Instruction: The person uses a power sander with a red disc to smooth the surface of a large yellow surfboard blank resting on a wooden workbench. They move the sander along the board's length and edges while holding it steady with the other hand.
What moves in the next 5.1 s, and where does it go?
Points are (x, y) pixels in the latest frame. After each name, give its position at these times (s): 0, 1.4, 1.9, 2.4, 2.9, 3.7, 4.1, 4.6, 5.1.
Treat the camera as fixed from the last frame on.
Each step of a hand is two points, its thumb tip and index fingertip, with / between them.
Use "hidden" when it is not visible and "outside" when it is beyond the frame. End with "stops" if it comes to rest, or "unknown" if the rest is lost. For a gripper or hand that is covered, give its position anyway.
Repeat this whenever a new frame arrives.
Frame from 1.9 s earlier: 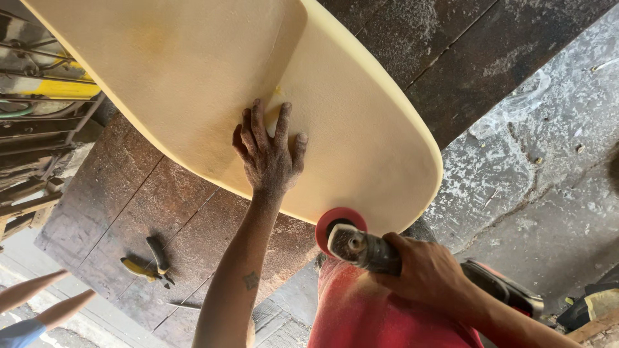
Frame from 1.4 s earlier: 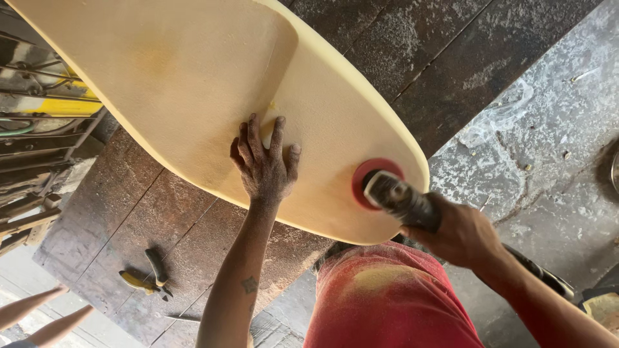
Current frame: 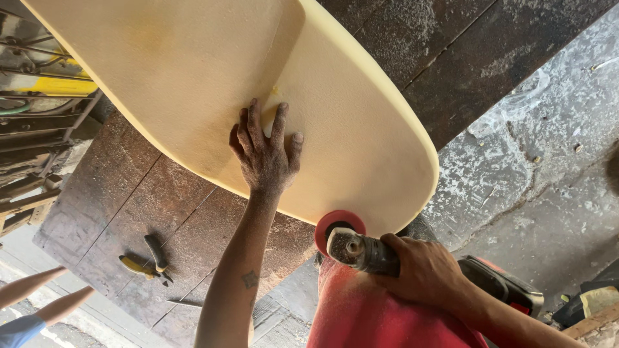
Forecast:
yellow foam seat-shaped blank: (234, 92) (227, 112) (252, 146) (245, 153) (254, 155) (257, 160) stops
power sander with red disc: (392, 259) (503, 260) (487, 221) (419, 217) (380, 227) (418, 198) (403, 204) (406, 203) (389, 212)
left hand: (298, 133)/(279, 104) (151, 166)/(177, 163) (238, 232)/(250, 215) (251, 225)/(253, 223) (245, 129)/(225, 113) (235, 136)/(218, 122) (237, 138)/(219, 123) stops
right hand: (377, 276)/(383, 245) (476, 265)/(493, 248) (466, 235)/(485, 206) (404, 238)/(416, 205) (353, 248)/(370, 211) (395, 212)/(408, 186) (380, 225)/(393, 184) (382, 221)/(395, 195) (369, 232)/(381, 200)

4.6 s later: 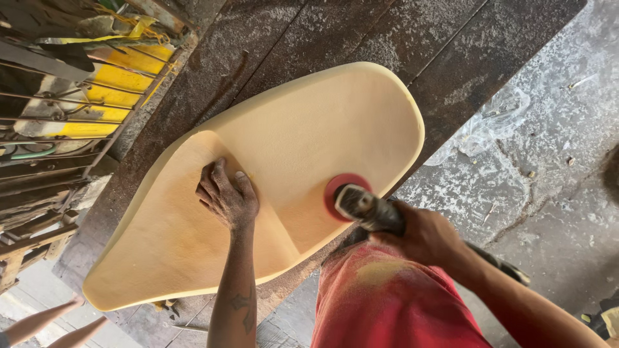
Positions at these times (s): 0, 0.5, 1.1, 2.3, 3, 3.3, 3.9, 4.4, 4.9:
yellow foam seat-shaped blank: (256, 189) (257, 189) (258, 191) (258, 190) (260, 192) (261, 193) (260, 194) (265, 187) (268, 182)
power sander with red disc: (395, 220) (379, 230) (414, 199) (409, 194) (414, 187) (422, 172) (411, 172) (377, 241) (368, 260)
left hand: (239, 169)/(222, 157) (238, 171)/(222, 160) (239, 174)/(223, 163) (237, 177)/(225, 168) (238, 181)/(227, 171) (239, 183)/(229, 174) (238, 183)/(229, 174) (242, 176)/(232, 164) (244, 171)/(233, 159)
right hand: (373, 238)/(385, 213) (361, 249)/(372, 218) (394, 217)/(406, 196) (390, 217)/(406, 192) (395, 207)/(409, 187) (402, 191)/(419, 170) (394, 191)/(409, 174) (360, 262)/(365, 229) (353, 279)/(363, 257)

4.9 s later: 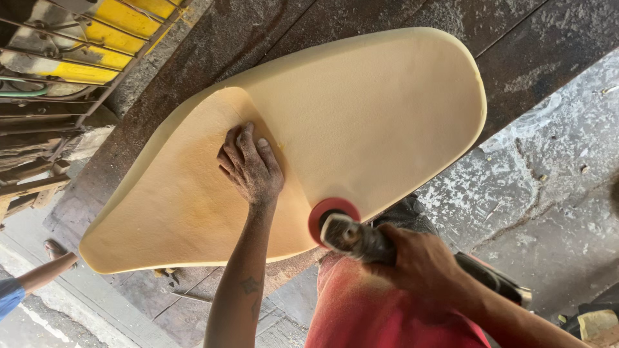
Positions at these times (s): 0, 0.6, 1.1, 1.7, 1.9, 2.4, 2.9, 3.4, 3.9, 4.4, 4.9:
power sander with red disc: (385, 248) (382, 249) (440, 195) (391, 238) (420, 216) (370, 244) (421, 216) (372, 239) (399, 212) (440, 199) (385, 244)
right hand: (368, 267)/(379, 245) (364, 268)/(373, 235) (417, 214)/(437, 190) (369, 259)/(382, 227) (398, 236)/(416, 210) (348, 264)/(358, 230) (401, 235)/(417, 209) (350, 260)/(361, 227) (374, 230)/(393, 205) (418, 220)/(440, 203) (362, 264)/(376, 233)

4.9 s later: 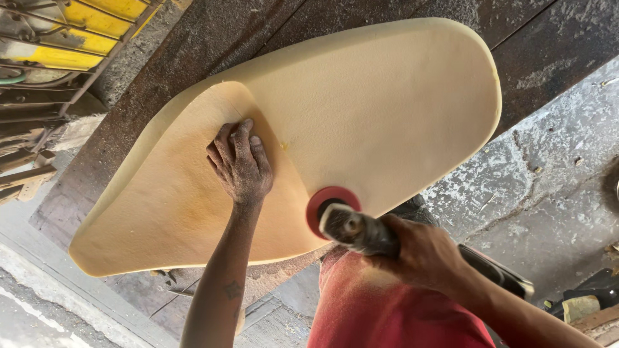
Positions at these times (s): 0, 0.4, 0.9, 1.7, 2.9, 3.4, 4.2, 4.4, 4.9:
yellow foam seat-shaped blank: (286, 151) (284, 149) (286, 146) (283, 147) (289, 146) (291, 140) (286, 136) (276, 120) (258, 118)
power sander with red disc: (387, 242) (440, 217) (379, 258) (377, 263) (484, 206) (530, 190) (537, 173) (561, 165) (573, 148)
left hand: (252, 137)/(247, 121) (252, 134)/(246, 118) (247, 133)/(241, 117) (241, 132)/(236, 118) (263, 134)/(251, 112) (336, 232)/(345, 233) (291, 210)/(302, 197) (254, 196)/(272, 186) (341, 176)/(306, 189)
right hand: (364, 262)/(377, 230) (413, 234)/(434, 209) (359, 275)/(369, 243) (359, 279)/(365, 247) (463, 221)/(483, 191) (501, 209)/(525, 180) (511, 196)/(525, 165) (531, 190)/(548, 159) (545, 178)/(557, 150)

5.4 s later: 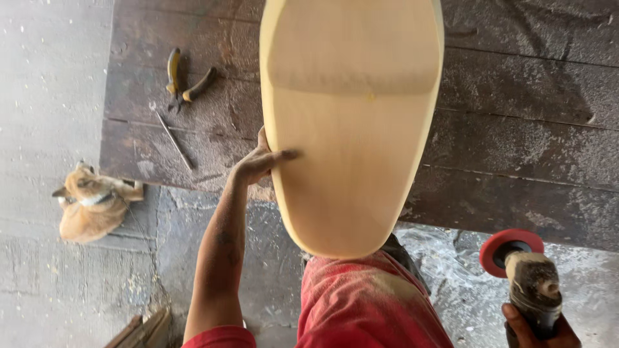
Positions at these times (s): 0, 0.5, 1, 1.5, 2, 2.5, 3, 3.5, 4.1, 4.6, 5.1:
yellow foam seat-shaped blank: (351, 87) (355, 92) (368, 111) (382, 134) (386, 128) (380, 130) (374, 134) (376, 134) stops
power sander with red disc: (535, 300) (489, 311) (474, 342) (417, 323) (400, 258) (404, 252) (401, 258) (406, 256) (401, 252) (397, 249) (400, 243)
left hand: (303, 150)/(274, 119) (295, 127)/(256, 102) (283, 124)/(283, 82) (307, 89)/(312, 66) (320, 112)/(302, 82) (309, 119)/(288, 89) (302, 120)/(280, 90) (304, 120)/(282, 90) stops
right hand: (507, 304)/(528, 287) (463, 315)/(484, 306) (447, 339)/(463, 340) (396, 317)/(419, 310) (378, 268)/(393, 246) (381, 258)/(386, 233) (380, 264)/(385, 243) (382, 261)/(390, 243) (376, 255)/(382, 232) (374, 253)/(380, 233) (377, 248)/(386, 238)

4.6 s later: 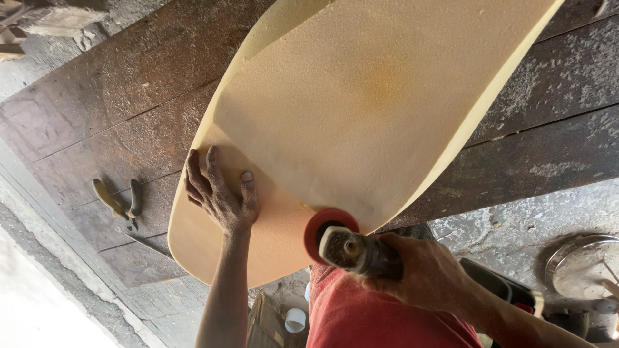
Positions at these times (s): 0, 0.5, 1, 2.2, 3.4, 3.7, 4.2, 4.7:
yellow foam seat-shaped blank: (332, 133) (333, 133) (336, 133) (342, 132) (353, 132) (351, 136) (347, 136) (344, 134)
power sander with red disc: (389, 261) (391, 251) (388, 247) (378, 242) (384, 231) (380, 251) (388, 250) (434, 209)
left hand: (247, 170)/(210, 149) (247, 172)/(213, 150) (248, 172)/(214, 152) (234, 176)/(220, 155) (234, 175)/(224, 158) (231, 175)/(221, 158) (226, 175)/(216, 156) (226, 173)/(214, 155)
right hand: (362, 284)/(370, 244) (365, 274)/(379, 243) (360, 270)/(375, 238) (348, 264)/(364, 234) (351, 251)/(371, 215) (350, 272)/(365, 232) (355, 269)/(373, 236) (401, 232)/(417, 196)

